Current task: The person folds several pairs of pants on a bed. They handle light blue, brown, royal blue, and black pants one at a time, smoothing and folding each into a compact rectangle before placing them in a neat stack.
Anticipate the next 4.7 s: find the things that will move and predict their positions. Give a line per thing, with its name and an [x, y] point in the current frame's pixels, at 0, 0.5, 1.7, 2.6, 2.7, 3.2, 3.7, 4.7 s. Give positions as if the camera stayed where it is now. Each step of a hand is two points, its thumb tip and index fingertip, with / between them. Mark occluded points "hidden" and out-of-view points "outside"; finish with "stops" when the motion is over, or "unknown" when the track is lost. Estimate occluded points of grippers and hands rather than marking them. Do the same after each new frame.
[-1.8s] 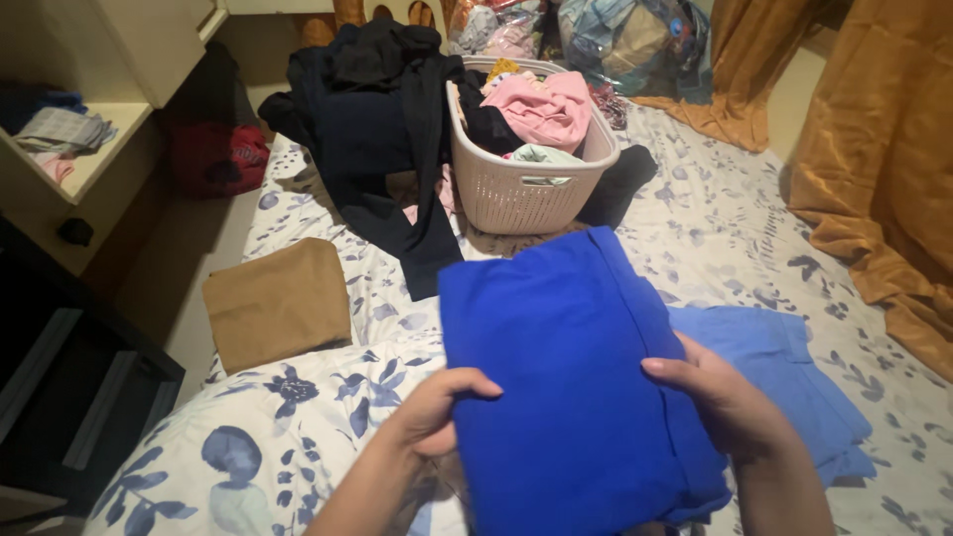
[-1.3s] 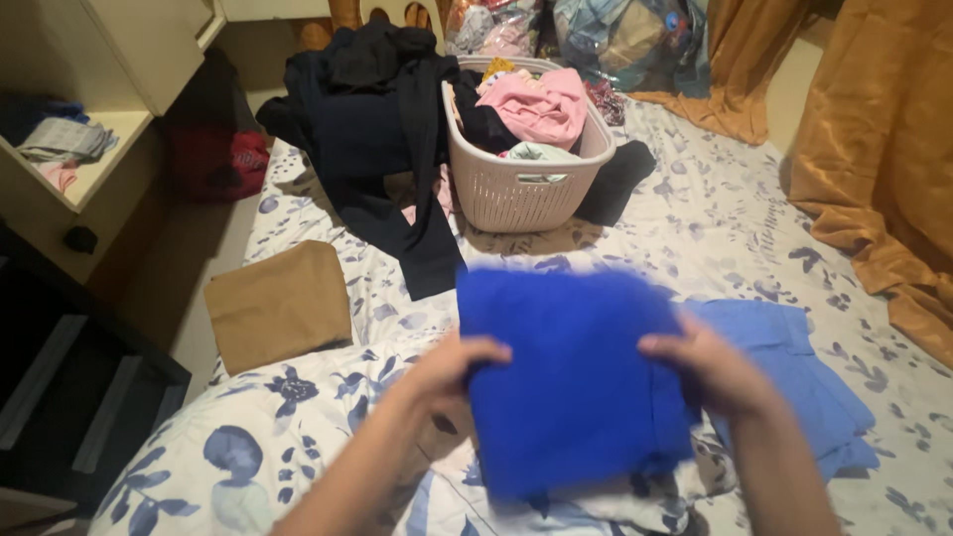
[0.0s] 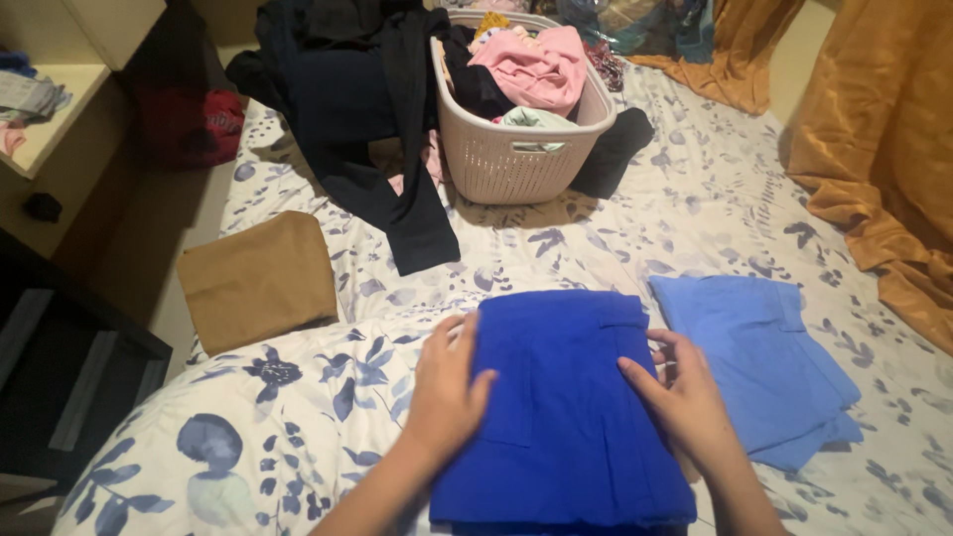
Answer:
royal blue pants: [563, 409] [558, 409] [574, 411] [707, 346] [710, 348] [856, 293] [764, 332] [753, 327]
left hand: [503, 371]/[481, 314] [619, 503]/[633, 418] [522, 361]/[531, 306] [722, 323]/[778, 293] [725, 333]/[779, 303] [671, 191]/[731, 243] [716, 254]/[715, 257] [701, 355]/[708, 321]
right hand: [626, 368]/[654, 336] [645, 367]/[671, 333] [632, 356]/[684, 296] [803, 365]/[745, 278] [790, 372]/[740, 310] outside [846, 371]/[831, 368] [739, 356]/[780, 347]

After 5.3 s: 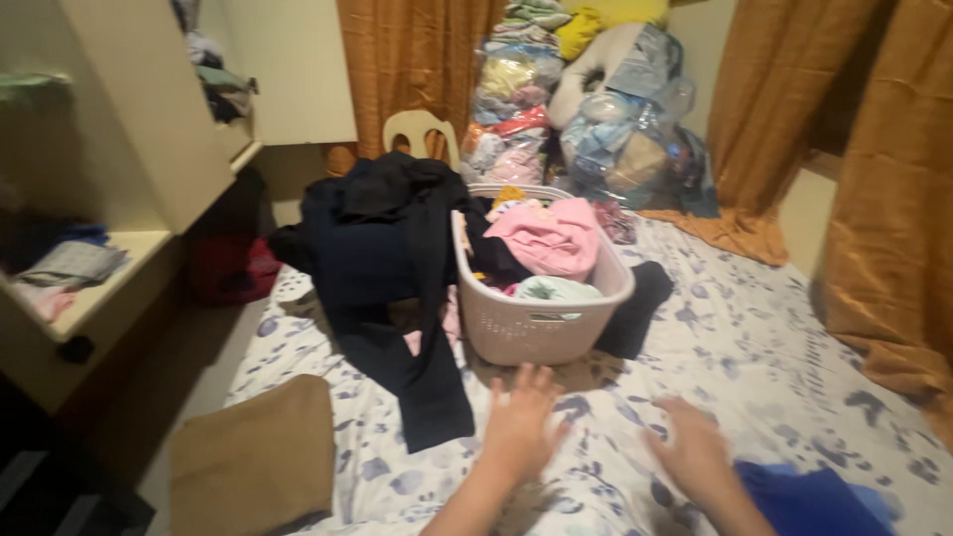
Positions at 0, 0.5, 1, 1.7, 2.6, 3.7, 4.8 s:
dark navy pants: [365, 261] [365, 261] [365, 261] [365, 261] [365, 261] [358, 245] [322, 241]
left hand: [566, 427]/[557, 388] [398, 404]/[390, 373] [407, 404]/[401, 367] [418, 341]/[416, 315] [454, 276]/[449, 254] [343, 254]/[318, 242] [400, 272]/[388, 250]
right hand: [650, 434]/[660, 404] [405, 396]/[407, 368] [397, 387]/[397, 357] [421, 333]/[425, 305] [451, 300]/[459, 275] [397, 320]/[400, 286] [404, 314]/[403, 295]

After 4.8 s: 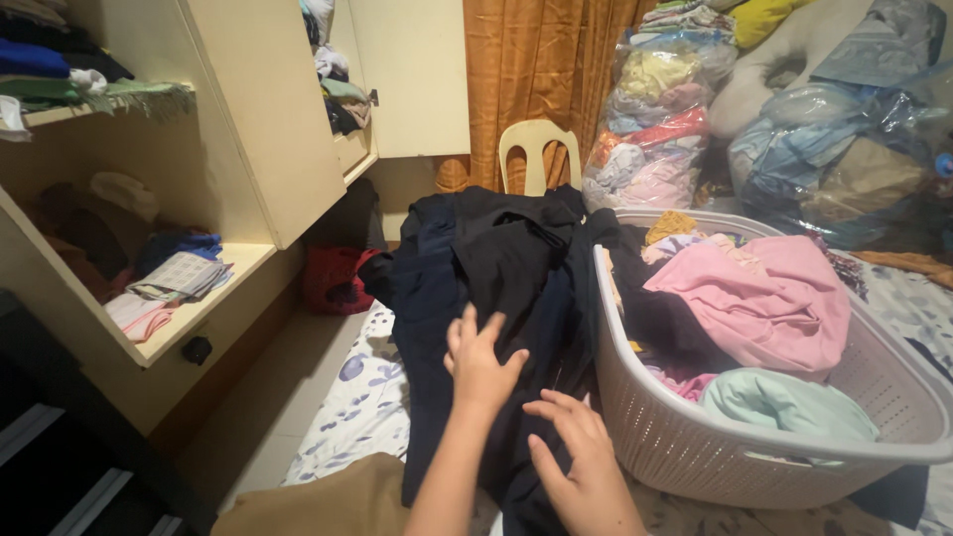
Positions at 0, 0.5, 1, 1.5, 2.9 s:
black shorts: [509, 256] [522, 393] outside outside hidden
left hand: [524, 355]/[508, 321] outside/[565, 514] outside unknown
right hand: [532, 443]/[531, 409] outside/[510, 463] unknown

